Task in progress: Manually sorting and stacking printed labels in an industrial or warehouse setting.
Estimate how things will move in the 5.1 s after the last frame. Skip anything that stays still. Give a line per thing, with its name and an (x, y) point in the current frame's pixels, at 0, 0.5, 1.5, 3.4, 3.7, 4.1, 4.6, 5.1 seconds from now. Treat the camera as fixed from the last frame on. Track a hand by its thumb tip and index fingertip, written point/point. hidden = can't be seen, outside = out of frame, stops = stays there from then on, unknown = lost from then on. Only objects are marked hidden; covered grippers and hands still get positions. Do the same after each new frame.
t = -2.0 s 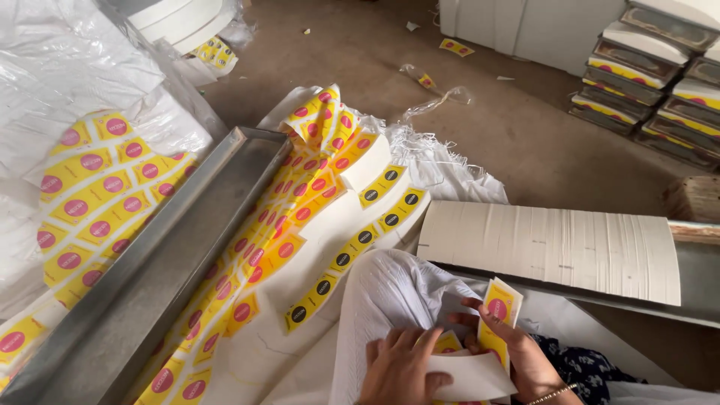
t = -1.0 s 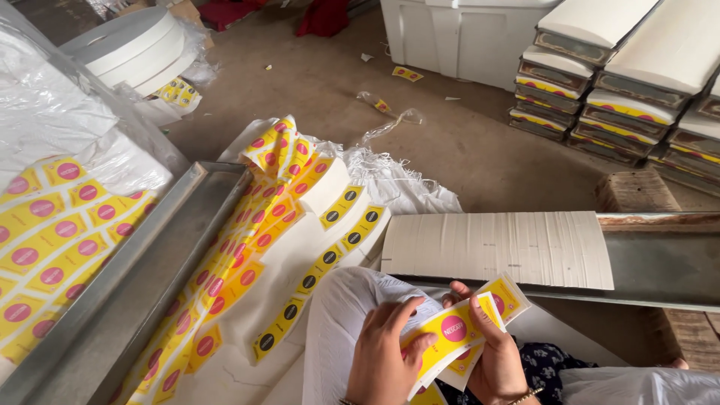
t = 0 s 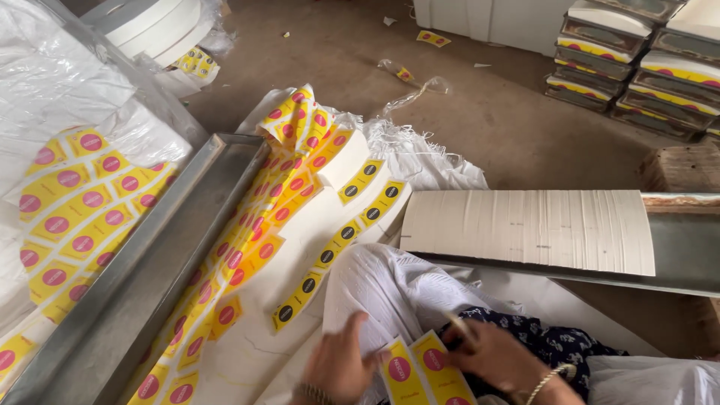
bundle of yellow and pink labels: (441, 371) (465, 318) (472, 300) hidden hidden (353, 306) (358, 325) (347, 330)
left hand: (388, 339)/(365, 308) (412, 317)/(409, 307) (443, 277)/(436, 277) unknown
right hand: (448, 351)/(456, 337) (449, 309)/(471, 280) (482, 292)/(476, 286) (422, 279)/(412, 276) (366, 297)/(374, 293) (374, 307)/(379, 296) (370, 333)/(366, 310) (367, 339)/(369, 317)

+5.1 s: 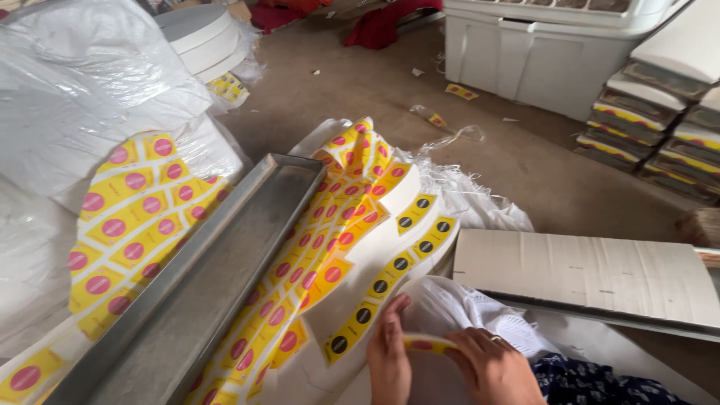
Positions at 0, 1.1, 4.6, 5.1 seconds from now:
bundle of yellow and pink labels: (428, 347) outside hidden hidden
left hand: (390, 320)/(401, 299) (594, 291)/(585, 269) (414, 160)/(404, 145) (405, 159)/(397, 157)
right hand: (448, 357)/(449, 334) outside unknown

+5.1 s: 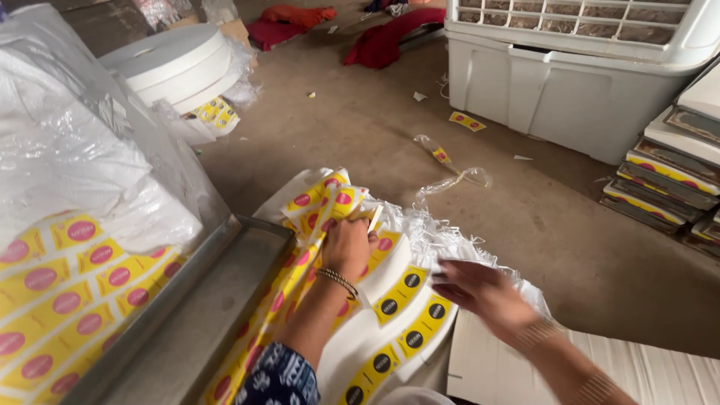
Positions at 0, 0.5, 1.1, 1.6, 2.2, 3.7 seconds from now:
bundle of yellow and pink labels: (371, 231) (361, 250) (357, 244) (361, 241) (359, 241) (355, 237)
crumpled yellow printed label sheet: (290, 276) (274, 246) (273, 250) (269, 248) (268, 223) (257, 241)
left hand: (377, 236)/(368, 233) (320, 235)/(326, 231) (321, 236)/(328, 214) (319, 235)/(320, 216) (313, 235)/(311, 214) (309, 239)/(300, 212)
right hand: (457, 269)/(441, 265) (353, 223)/(360, 216) (352, 225)/(368, 230) (360, 214)/(363, 213) (340, 229)/(349, 226) (359, 219)/(372, 225)

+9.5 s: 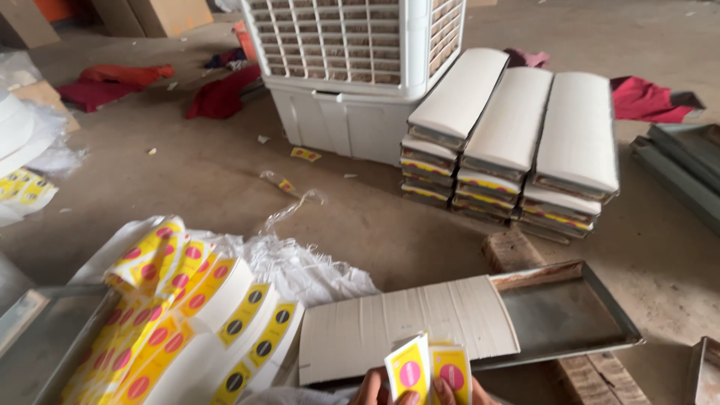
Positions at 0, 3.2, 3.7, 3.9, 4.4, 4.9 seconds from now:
bundle of yellow and pink labels: (428, 373) hidden outside outside outside outside

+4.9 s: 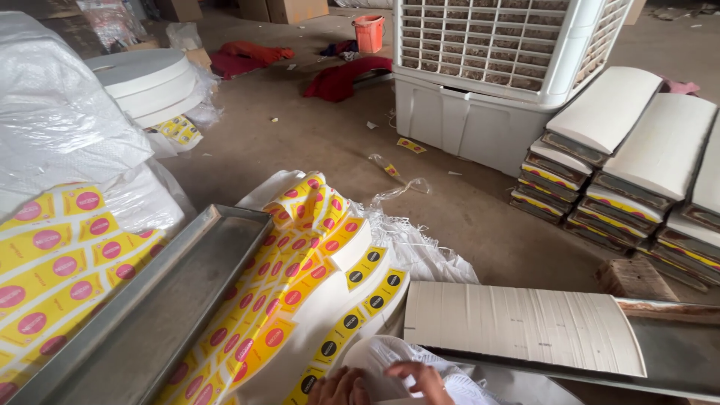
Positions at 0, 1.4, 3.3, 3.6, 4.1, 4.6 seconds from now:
bundle of yellow and pink labels: (396, 401) outside (404, 371) (565, 329) (662, 336) (664, 338)
left hand: (356, 379)/(356, 368) outside/(331, 395) (391, 396)/(392, 373) (523, 329)/(509, 270) (604, 347)/(600, 315) (691, 372)/(652, 313)
right hand: (407, 383)/(393, 381) outside/(387, 377) (454, 379)/(439, 368) (579, 347)/(575, 314) (657, 339)/(675, 343) (650, 331)/(655, 325)

